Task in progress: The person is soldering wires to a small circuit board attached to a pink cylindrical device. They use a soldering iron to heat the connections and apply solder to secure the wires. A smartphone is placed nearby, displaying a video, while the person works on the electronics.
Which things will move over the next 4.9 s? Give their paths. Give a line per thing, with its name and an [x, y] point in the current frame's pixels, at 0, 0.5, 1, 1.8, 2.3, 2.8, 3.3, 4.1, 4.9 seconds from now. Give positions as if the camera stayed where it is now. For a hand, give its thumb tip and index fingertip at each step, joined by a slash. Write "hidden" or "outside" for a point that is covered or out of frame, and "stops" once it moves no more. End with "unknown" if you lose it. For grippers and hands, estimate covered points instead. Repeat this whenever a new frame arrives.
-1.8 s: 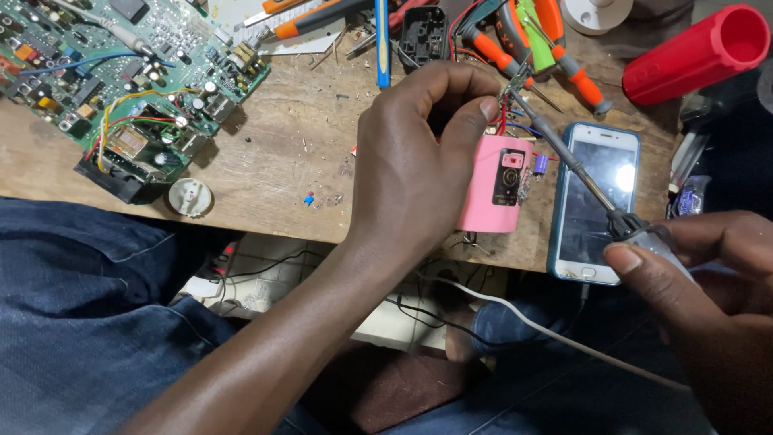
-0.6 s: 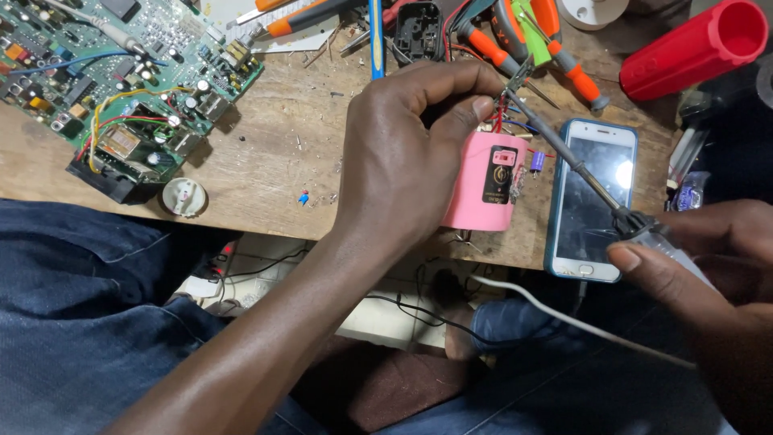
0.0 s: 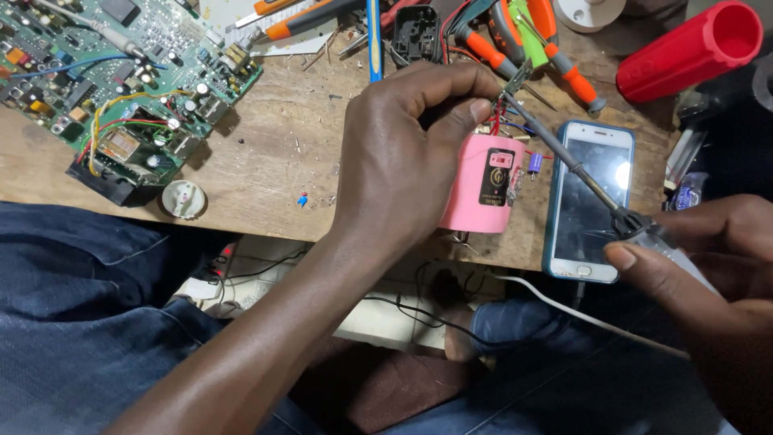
soldering iron: [621, 219] [613, 222] [607, 218] [615, 224] [607, 229] [620, 222] [644, 172] [670, 160] [633, 185]
right hand: [619, 252]/[653, 234] [613, 251]/[632, 258] [604, 249]/[625, 254] [609, 258]/[648, 232] [600, 263]/[630, 248] [622, 250]/[649, 241] [641, 192]/[654, 201] [669, 179]/[676, 189] [630, 208]/[636, 220]

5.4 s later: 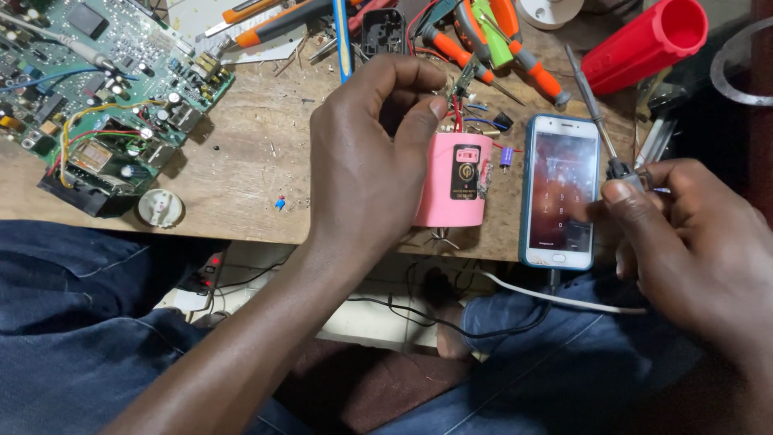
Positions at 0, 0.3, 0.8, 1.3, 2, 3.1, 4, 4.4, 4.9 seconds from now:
soldering iron: [617, 169] [617, 168] [628, 154] [631, 155] [665, 143] [668, 136] [679, 136] [677, 135] [672, 135]
pink cylindrical device: [454, 180] [453, 179] [450, 180] [450, 180] [445, 179] [440, 179] [420, 179] stops
small green circuit board: [465, 79] [462, 80] [459, 82] [460, 80] [452, 78] [441, 79] [405, 82] stops
left hand: [435, 102]/[442, 85] [434, 105]/[444, 94] [432, 105]/[442, 95] [432, 104]/[441, 93] [417, 106]/[428, 94] [395, 91]/[408, 79] [276, 117]/[299, 103] [291, 88]/[314, 77] [310, 89]/[334, 86]
right hand: [617, 184]/[621, 199] [614, 181]/[619, 194] [625, 170]/[624, 183] [625, 170]/[633, 183] [657, 157]/[662, 169] [655, 153]/[673, 159] [665, 153]/[688, 156] [662, 152]/[684, 156] [658, 154]/[680, 156]

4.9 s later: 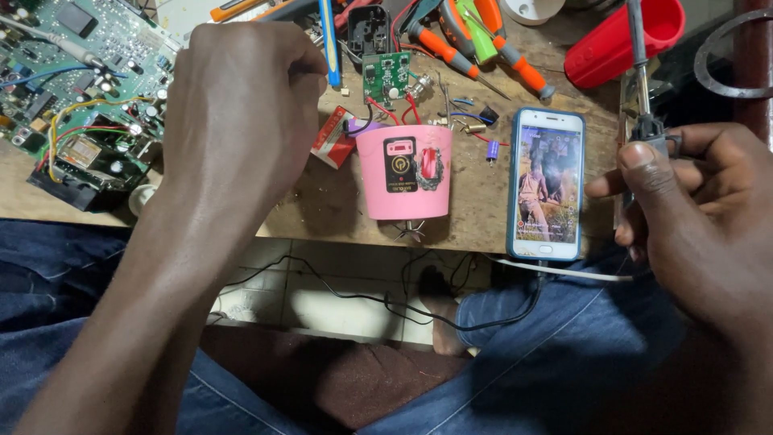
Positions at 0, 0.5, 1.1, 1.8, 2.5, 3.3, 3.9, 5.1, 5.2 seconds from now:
soldering iron: [647, 124] [644, 125] [633, 126] [577, 164] [654, 118] [650, 85] [532, 62] [527, 46] [544, 49]
pink cylindrical device: [405, 172] [405, 172] [404, 172] [402, 172] [403, 171] [417, 171] [432, 188] [431, 181] [431, 179]
small green circuit board: [386, 76] [387, 77] [388, 80] [382, 78] [381, 73] [421, 79] [467, 102] [462, 90] [462, 84]
left hand: [293, 84]/[317, 81] [353, 70]/[366, 63] [363, 63]/[377, 59] [359, 50]/[354, 95] [370, 96]/[350, 124] [398, 103]/[393, 101] [432, 118]/[431, 113] [422, 114]/[432, 130] [419, 111]/[427, 133]
right hand: [634, 143]/[656, 145] [630, 144]/[652, 144] [623, 147]/[647, 145] [576, 186]/[590, 176] [648, 135]/[658, 147] [601, 123]/[623, 116] [473, 105]/[531, 73] [483, 79]/[514, 66] [504, 79]/[528, 79]

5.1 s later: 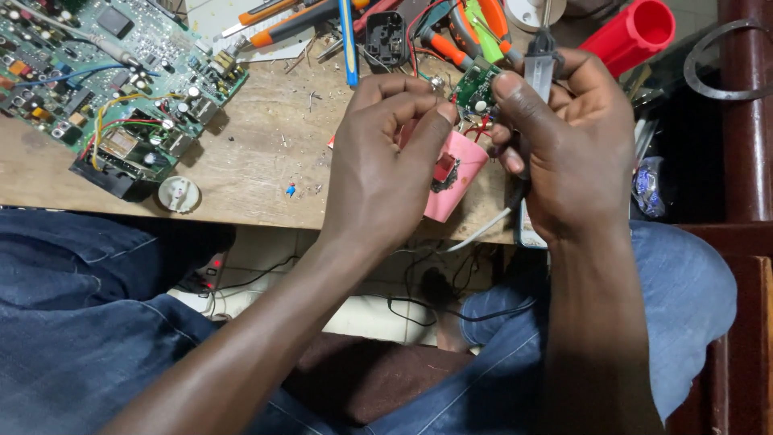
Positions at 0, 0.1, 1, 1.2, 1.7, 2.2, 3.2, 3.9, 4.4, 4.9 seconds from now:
soldering iron: [542, 48] [559, 51] [662, 84] [661, 86] [616, 129] [570, 171] [564, 179] [561, 176] [587, 153] [590, 156]
pink cylindrical device: [448, 175] [447, 174] [446, 174] [452, 181] [441, 172] [442, 170] [442, 169] [442, 164] [434, 160] [433, 159]
small green circuit board: [478, 91] [478, 85] [473, 79] [470, 71] [450, 65] [448, 61] [441, 78] [447, 60] [428, 56] [419, 56]
left hand: [448, 109]/[454, 125] [444, 107]/[449, 128] [440, 108]/[445, 125] [439, 107]/[445, 113] [433, 98]/[433, 114] [430, 97]/[429, 114] [431, 97]/[428, 103] [440, 98]/[432, 113] [413, 70]/[412, 71] [414, 80]/[426, 31]
right hand: [502, 78]/[529, 67] [522, 78]/[542, 79] [650, 104]/[622, 108] [651, 104]/[622, 109] [614, 150]/[592, 148] [572, 194]/[562, 179] [561, 200]/[557, 181] [555, 201]/[558, 182] [575, 173]/[576, 171] [595, 171]/[579, 183]

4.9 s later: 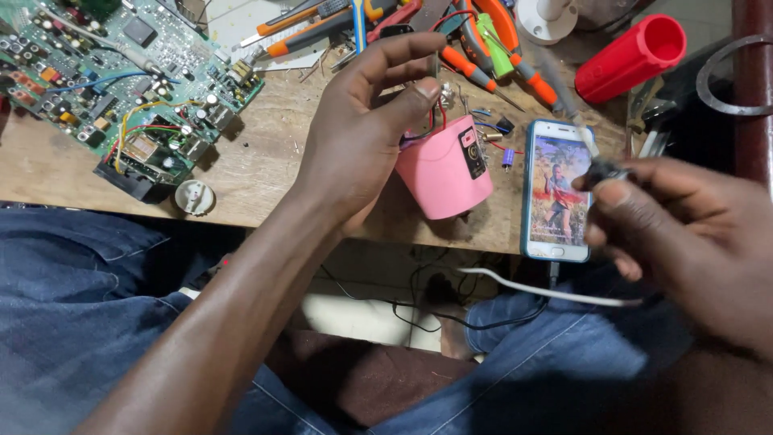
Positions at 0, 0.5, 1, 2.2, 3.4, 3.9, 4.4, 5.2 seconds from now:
soldering iron: [600, 169] [609, 162] [637, 129] [558, 202] [559, 211] [564, 215] [566, 215] [556, 207]
left hand: [428, 92]/[442, 46] [430, 92]/[429, 51] [429, 89]/[423, 47] [441, 87]/[437, 49] [437, 93]/[428, 58] [444, 100]/[434, 59] [447, 100]/[437, 54] [427, 76]/[423, 51]
right hand: [606, 184]/[589, 196] [611, 170]/[595, 203] [631, 140]/[600, 158] [566, 217]/[552, 240] [560, 228]/[569, 272] [567, 235]/[554, 232] [569, 235]/[556, 222] [554, 228]/[569, 274]

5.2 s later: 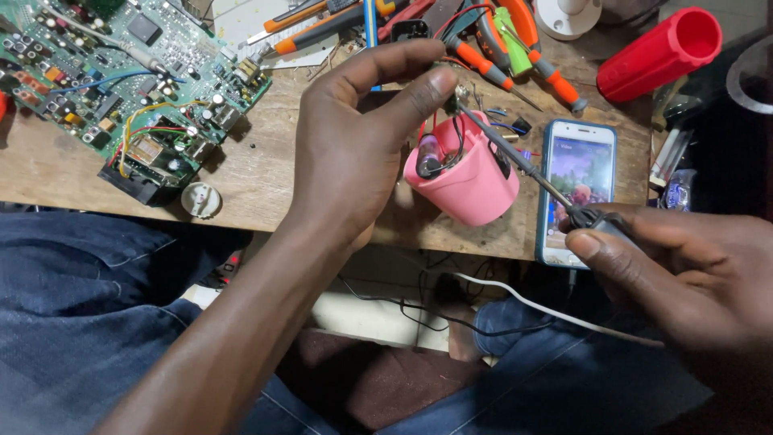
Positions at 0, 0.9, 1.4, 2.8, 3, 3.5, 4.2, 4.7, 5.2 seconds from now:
soldering iron: [580, 216] [572, 212] [576, 211] [583, 210] [580, 211] [581, 219] [586, 220] [671, 150] [637, 146]
pink cylindrical device: [464, 172] [463, 173] [463, 173] [463, 173] [462, 173] [462, 175] [456, 175] [459, 168] [444, 165]
small green circuit board: [444, 79] [444, 75] [446, 76] [449, 78] [449, 79] [451, 82] [451, 86] [442, 74] [421, 66]
left hand: [445, 77]/[441, 50] [445, 70]/[444, 48] [444, 68]/[443, 48] [445, 71]/[448, 45] [448, 72]/[448, 45] [453, 82]/[451, 49] [459, 93]/[455, 49] [438, 68]/[440, 42] [408, 63]/[417, 43]
right hand: [578, 239]/[592, 287] [573, 232]/[585, 272] [573, 230]/[593, 276] [584, 234]/[573, 231] [581, 234]/[568, 221] [585, 241]/[566, 233] [587, 241]/[572, 225] [659, 172]/[630, 198] [621, 161]/[611, 194]

